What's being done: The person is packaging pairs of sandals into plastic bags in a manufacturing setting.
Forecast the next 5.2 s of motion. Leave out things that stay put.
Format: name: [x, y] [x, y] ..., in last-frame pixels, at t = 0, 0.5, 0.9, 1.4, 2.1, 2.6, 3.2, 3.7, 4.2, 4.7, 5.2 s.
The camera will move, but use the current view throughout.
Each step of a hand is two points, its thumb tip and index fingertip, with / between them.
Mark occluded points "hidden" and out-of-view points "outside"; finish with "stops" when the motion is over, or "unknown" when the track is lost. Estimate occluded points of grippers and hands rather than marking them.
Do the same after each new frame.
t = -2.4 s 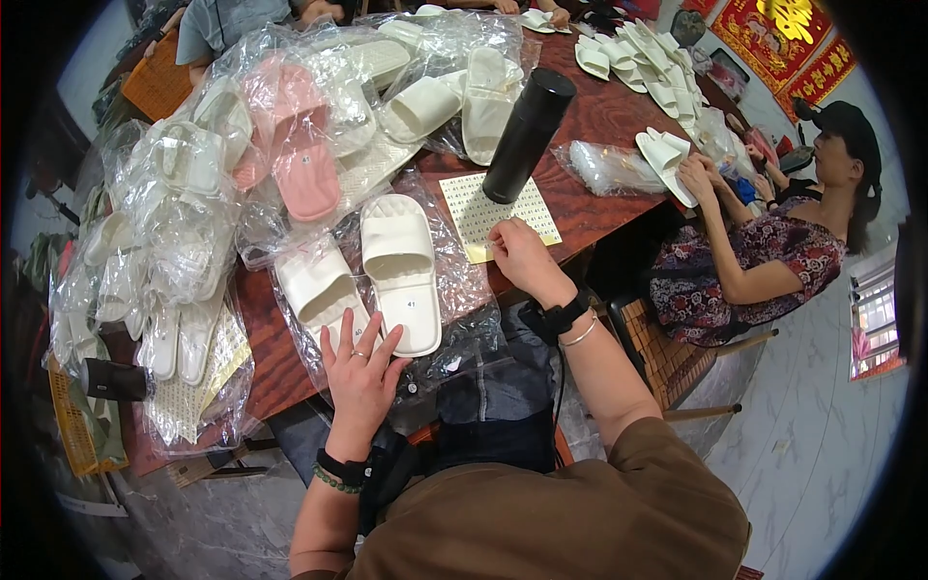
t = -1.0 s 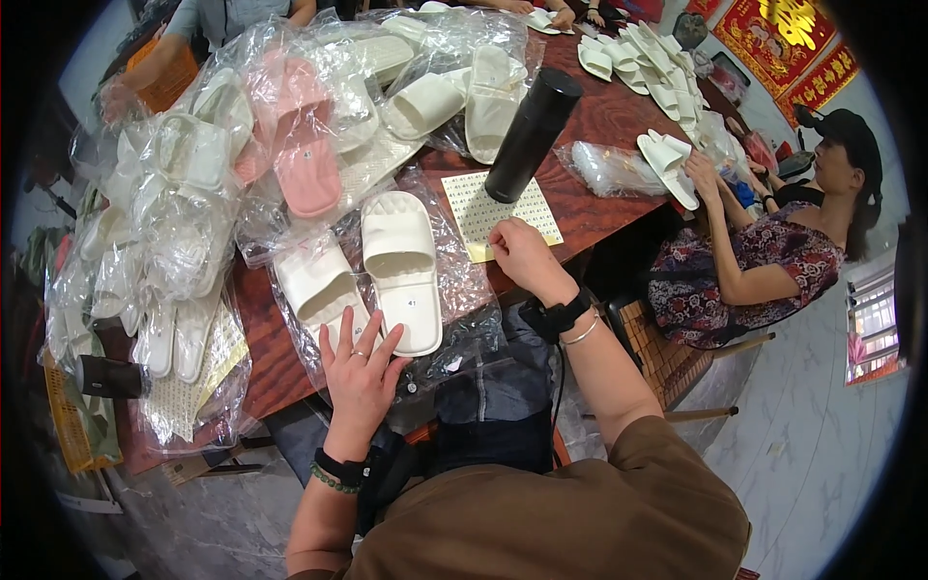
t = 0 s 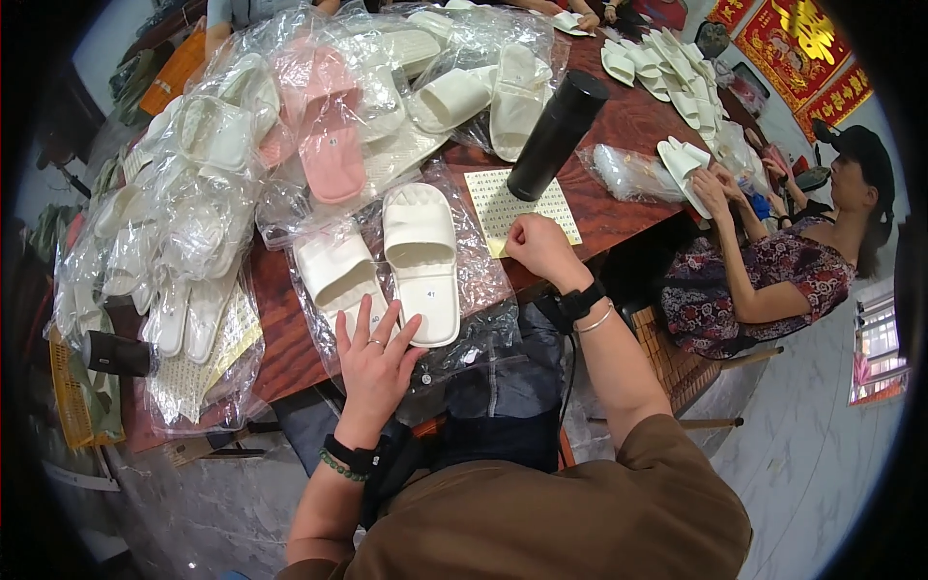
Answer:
right hand: [509, 243]/[516, 241] [514, 242]/[520, 241] [458, 299]/[460, 295] [451, 298]/[454, 294] [450, 290]/[454, 290] [446, 290]/[454, 288] [440, 289]/[457, 286] [440, 279]/[455, 278] [454, 293]/[473, 285] [495, 308]/[520, 287] [409, 308]/[409, 272]

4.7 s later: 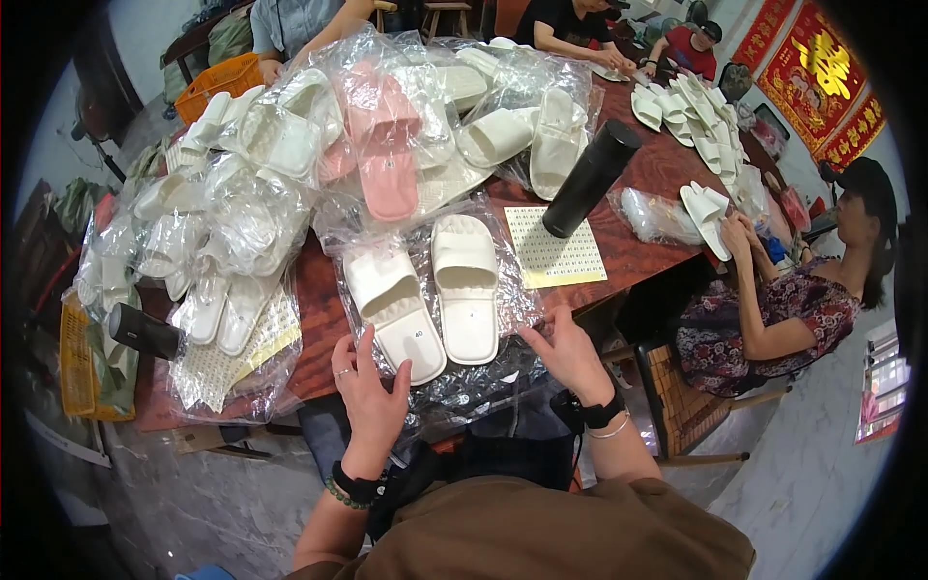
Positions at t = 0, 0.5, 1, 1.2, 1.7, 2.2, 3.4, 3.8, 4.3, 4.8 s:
white slide sandal: [394, 309] [392, 303] [386, 305] [391, 303] [426, 303] [584, 354] [651, 177] stops
white slide sandal: [467, 287] [469, 277] [457, 273] [450, 269] [483, 272] [630, 388] [671, 199] stops
left hand: [402, 367]/[366, 329] [405, 355]/[389, 325] [419, 365]/[412, 340] [424, 378]/[414, 357] [423, 366]/[409, 342] [415, 351]/[404, 318] [423, 349]/[411, 317] stops
right hand: [524, 333]/[548, 315] [446, 326]/[448, 293] [407, 330]/[402, 289] [401, 318]/[410, 282] [449, 317]/[453, 291] [608, 370]/[591, 337] [521, 244]/[522, 234] [394, 208]/[403, 221] [405, 193]/[409, 201] [417, 165]/[415, 178]

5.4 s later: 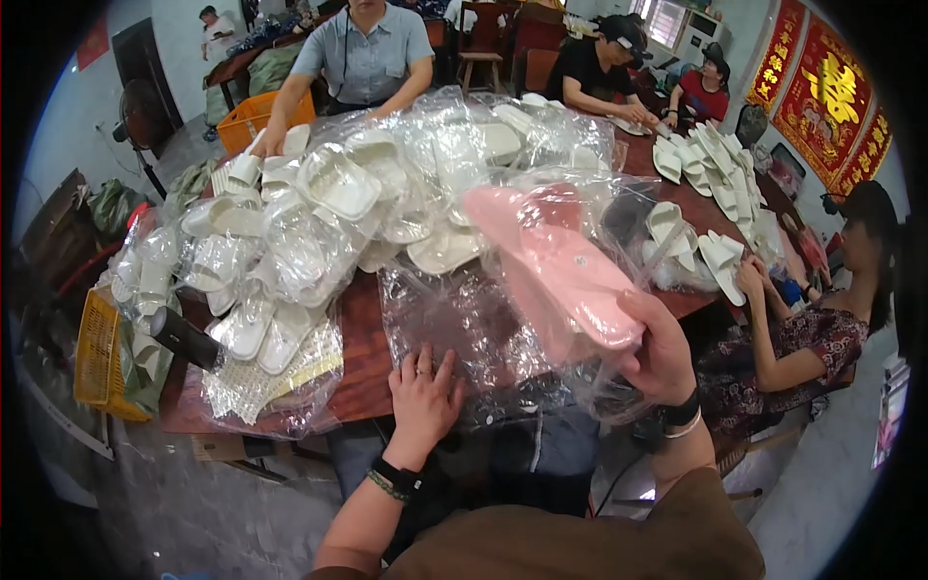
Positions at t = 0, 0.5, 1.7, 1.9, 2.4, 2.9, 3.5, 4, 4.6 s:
pink slide sandal: [563, 270] [519, 337] [503, 351] [505, 350] [482, 360] [491, 369] [590, 443] [567, 412] [525, 355]
pink slide sandal: [536, 307] [466, 357] [450, 319] [449, 315] [519, 384] [538, 371] [583, 408] [510, 326] [564, 364]
clear plastic bag: [566, 287] [503, 348] [503, 351] [505, 350] [501, 369] [508, 374] [475, 354] [429, 339] [433, 338]
left hand: [459, 382]/[451, 353] [411, 360]/[404, 339] [435, 338]/[426, 326] [434, 340]/[428, 328] [458, 361]/[436, 338] [460, 359]/[458, 342] [404, 337]/[403, 348] [420, 334]/[415, 350] [411, 292]/[383, 274]
right hand: [630, 292]/[602, 302] [576, 370]/[557, 377] [554, 422]/[545, 352] [544, 402]/[540, 334] [512, 412]/[515, 366] [519, 407]/[542, 342] [633, 450]/[614, 410] [601, 411]/[596, 357] [539, 390]/[542, 352]

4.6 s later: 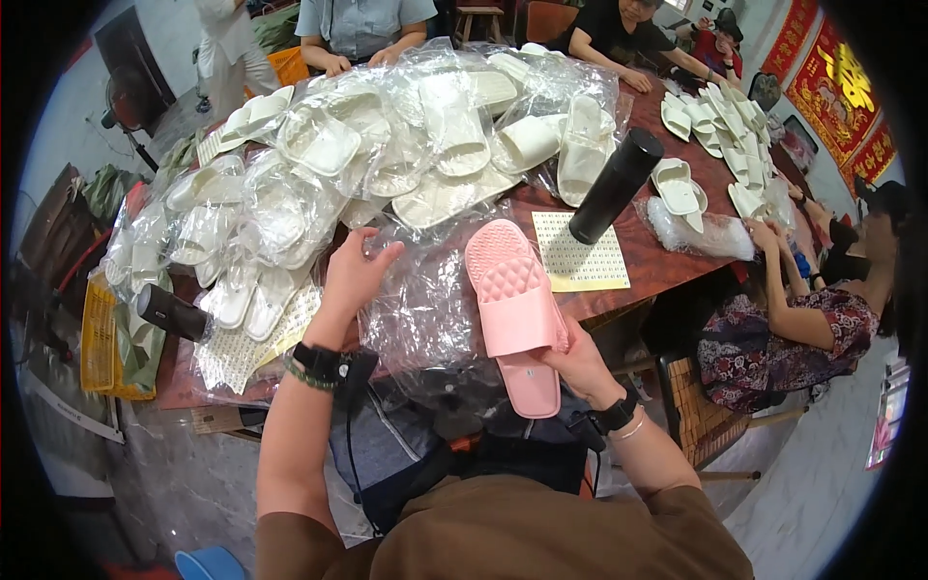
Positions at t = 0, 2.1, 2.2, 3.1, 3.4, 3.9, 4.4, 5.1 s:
pink slide sandal: [515, 316] [494, 325] [497, 325] [431, 336] [433, 332] [431, 329] [423, 317] [416, 295]
pink slide sandal: [557, 328] [541, 328] [543, 328] [489, 303] [490, 297] [488, 305] [482, 292] [477, 284]
clear plastic bag: [420, 297] [437, 274] stops
left hand: [395, 250]/[365, 232] [437, 324]/[436, 306] [437, 322]/[435, 306] [402, 319]/[393, 319] [399, 320]/[392, 314] [395, 322]/[391, 309] [389, 306]/[387, 288] [454, 359]/[463, 336]
right hand: [532, 354]/[535, 313] [509, 341]/[510, 315] [511, 338]/[512, 313] [513, 381]/[496, 335] [501, 368]/[498, 319] [500, 360]/[495, 338] [465, 359]/[464, 301] [464, 359]/[463, 304]

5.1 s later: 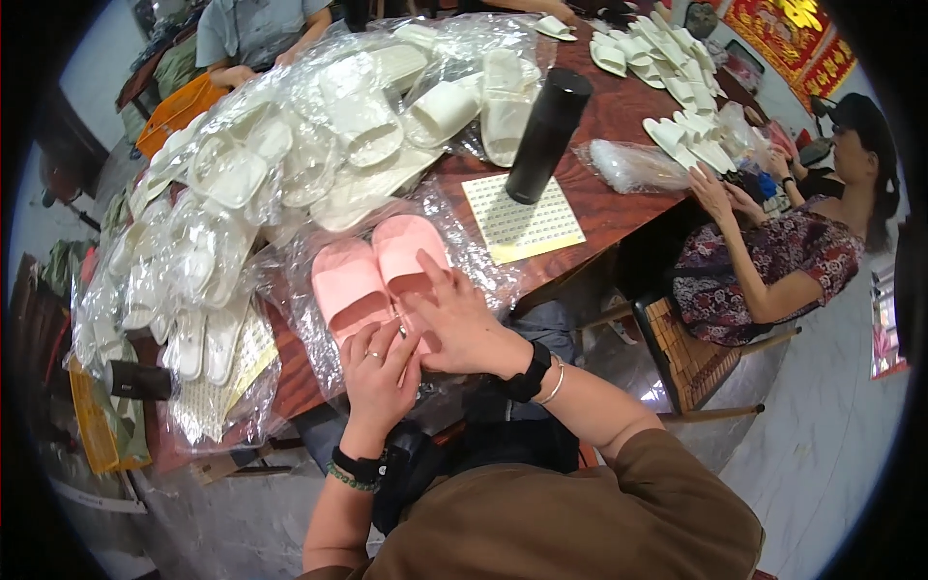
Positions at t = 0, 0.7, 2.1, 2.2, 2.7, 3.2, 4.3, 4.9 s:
left hand: [411, 358]/[414, 333] [433, 373]/[426, 346] [421, 367]/[422, 339] stops
right hand: [423, 355]/[407, 298] [449, 364]/[418, 296] [462, 359]/[439, 325] [456, 361]/[436, 335] [454, 357]/[435, 333] [457, 360]/[442, 337] [525, 251]/[527, 243] [524, 251]/[525, 243]

